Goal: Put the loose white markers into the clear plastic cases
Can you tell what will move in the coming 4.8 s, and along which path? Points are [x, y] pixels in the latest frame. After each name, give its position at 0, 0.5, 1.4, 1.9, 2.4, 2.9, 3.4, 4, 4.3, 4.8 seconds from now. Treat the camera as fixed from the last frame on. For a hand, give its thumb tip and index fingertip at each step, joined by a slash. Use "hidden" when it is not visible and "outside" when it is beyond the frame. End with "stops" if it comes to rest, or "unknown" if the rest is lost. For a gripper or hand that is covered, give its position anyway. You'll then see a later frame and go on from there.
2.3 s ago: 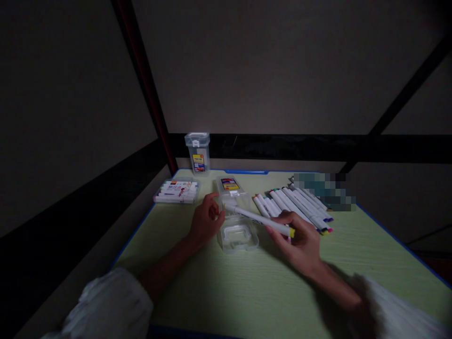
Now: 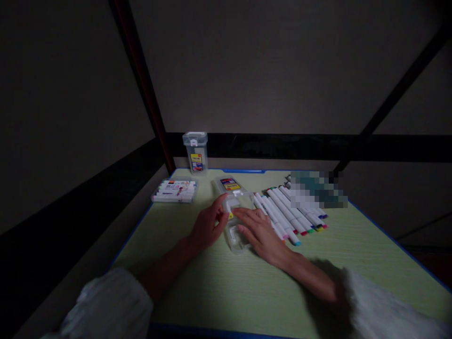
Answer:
white marker with orange ends: [261, 209] [261, 209] [261, 209] [261, 209] [262, 208] [267, 193] [257, 199] [244, 215] [245, 217] [249, 221]
left hand: [227, 215]/[228, 195] [229, 219]/[228, 195] [226, 218]/[226, 195] [226, 218]/[226, 195] [226, 218]/[225, 194] [226, 218]/[226, 194] [226, 218]/[221, 191] [223, 213]/[218, 194] [224, 213]/[221, 203] [225, 216]/[220, 211]
right hand: [240, 227]/[230, 214] [236, 231]/[229, 211] [268, 213]/[271, 218] [262, 220]/[270, 223] [264, 215]/[271, 222] [268, 206]/[269, 210] [264, 212]/[266, 213] [254, 225]/[256, 226] [255, 226]/[257, 227] [258, 227]/[264, 227]

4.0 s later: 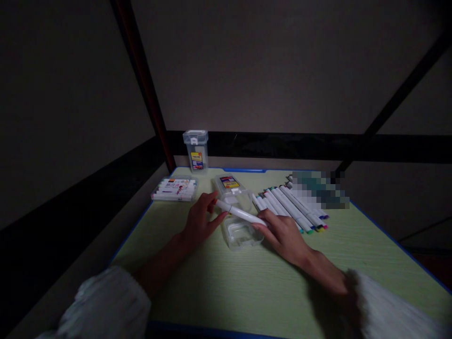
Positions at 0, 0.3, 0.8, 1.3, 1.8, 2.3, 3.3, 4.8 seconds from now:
white marker with orange ends: [244, 215] [245, 216] [250, 220] [266, 226] [265, 216] [259, 214] [249, 213] [234, 207]
left hand: [223, 212]/[218, 193] [224, 212]/[221, 202] [225, 215]/[220, 210] [227, 217]/[224, 209] [227, 216]/[222, 202] [227, 215]/[223, 202] stops
right hand: [255, 225]/[256, 226] [255, 225]/[257, 227] [258, 227]/[264, 227] [270, 233]/[275, 230] [267, 223]/[270, 222] [261, 219]/[263, 217] [255, 224]/[255, 220] [242, 225]/[235, 212]

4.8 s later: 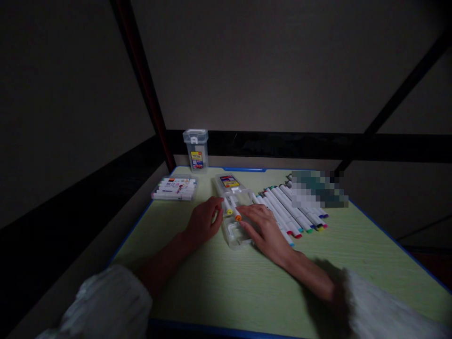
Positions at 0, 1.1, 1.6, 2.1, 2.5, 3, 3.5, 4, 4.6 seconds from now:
white marker with orange ends: [234, 206] [231, 201] [229, 200] [229, 200] [227, 197] stops
white marker with pink ends: [257, 201] [257, 201] [257, 201] [257, 201] [257, 201] [260, 214] [254, 213] [257, 205] [249, 197]
left hand: [221, 211]/[225, 203] [221, 211]/[225, 203] [228, 218]/[220, 194] [228, 219]/[215, 189] [226, 216]/[214, 186] [226, 215]/[215, 187] [228, 214]/[217, 189] [226, 206]/[213, 190] [218, 206]/[210, 191]
right hand: [242, 224]/[235, 211] [238, 227]/[232, 208] [263, 208]/[258, 208] [278, 207]/[276, 209] [274, 213]/[274, 216] [262, 223]/[272, 227] [260, 224]/[269, 232] [262, 215]/[269, 226] [262, 214]/[265, 216]

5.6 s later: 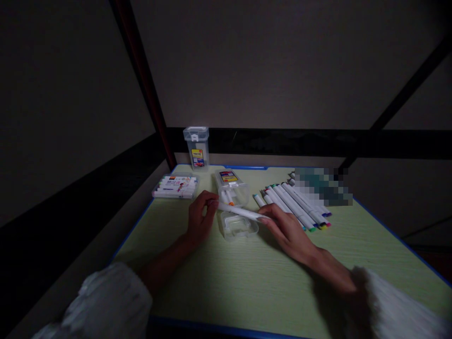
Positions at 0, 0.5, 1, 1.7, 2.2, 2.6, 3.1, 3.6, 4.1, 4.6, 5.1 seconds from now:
white marker with pink ends: [246, 213] [248, 221] [251, 218] [256, 213] [251, 212] [247, 209] [243, 206] [242, 204] [240, 202] [238, 200] [236, 197]
right hand: [261, 219]/[259, 219] [264, 236]/[262, 232] unknown

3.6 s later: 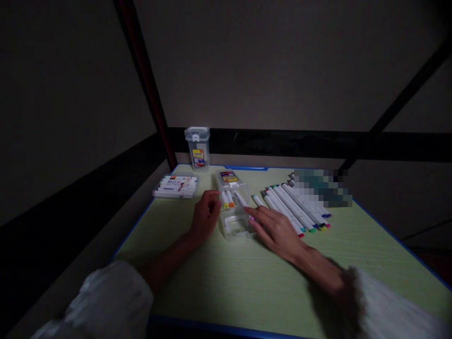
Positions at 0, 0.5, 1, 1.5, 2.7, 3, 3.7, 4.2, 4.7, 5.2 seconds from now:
white marker with pink ends: [242, 203] [240, 202] [239, 200] [236, 196] stops
white marker with light blue ends: [260, 202] [260, 202] [260, 202] [260, 202] [260, 202] [260, 202] [260, 202] [260, 202] [260, 202] [272, 217]
right hand: [252, 223]/[243, 212] [250, 217]/[245, 210] [248, 215]/[241, 207] [243, 219]/[236, 202] [243, 221]/[237, 201] [245, 219]/[238, 202] [293, 204]/[293, 206] [293, 210]/[299, 215] [280, 221]/[294, 227] [274, 229]/[287, 234]

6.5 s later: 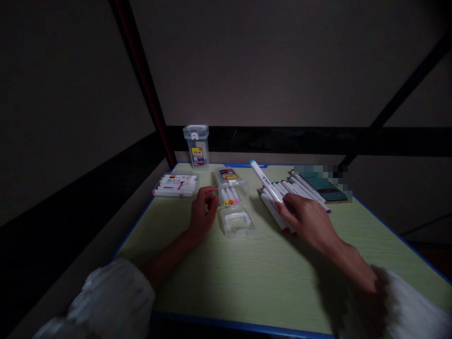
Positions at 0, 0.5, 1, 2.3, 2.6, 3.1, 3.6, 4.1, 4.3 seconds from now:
white marker with light blue ends: [268, 186] [258, 192] [252, 203] [270, 208] [264, 215] [254, 229] [257, 226] [257, 220] [255, 218]
left hand: [217, 197]/[217, 192] [217, 198]/[215, 191] [226, 206]/[216, 188] [241, 231]/[230, 224] [249, 248]/[233, 236] [250, 273]/[238, 245] [243, 250]/[238, 237] [243, 244]/[238, 236] [242, 242]/[237, 235]
right hand: [277, 204]/[287, 214] [275, 207]/[278, 207] [270, 214]/[275, 213] [274, 210]/[274, 204] [253, 228]/[248, 226] [251, 239]/[251, 248] [253, 228]/[252, 236] [255, 218]/[244, 225] [256, 224]/[246, 222]

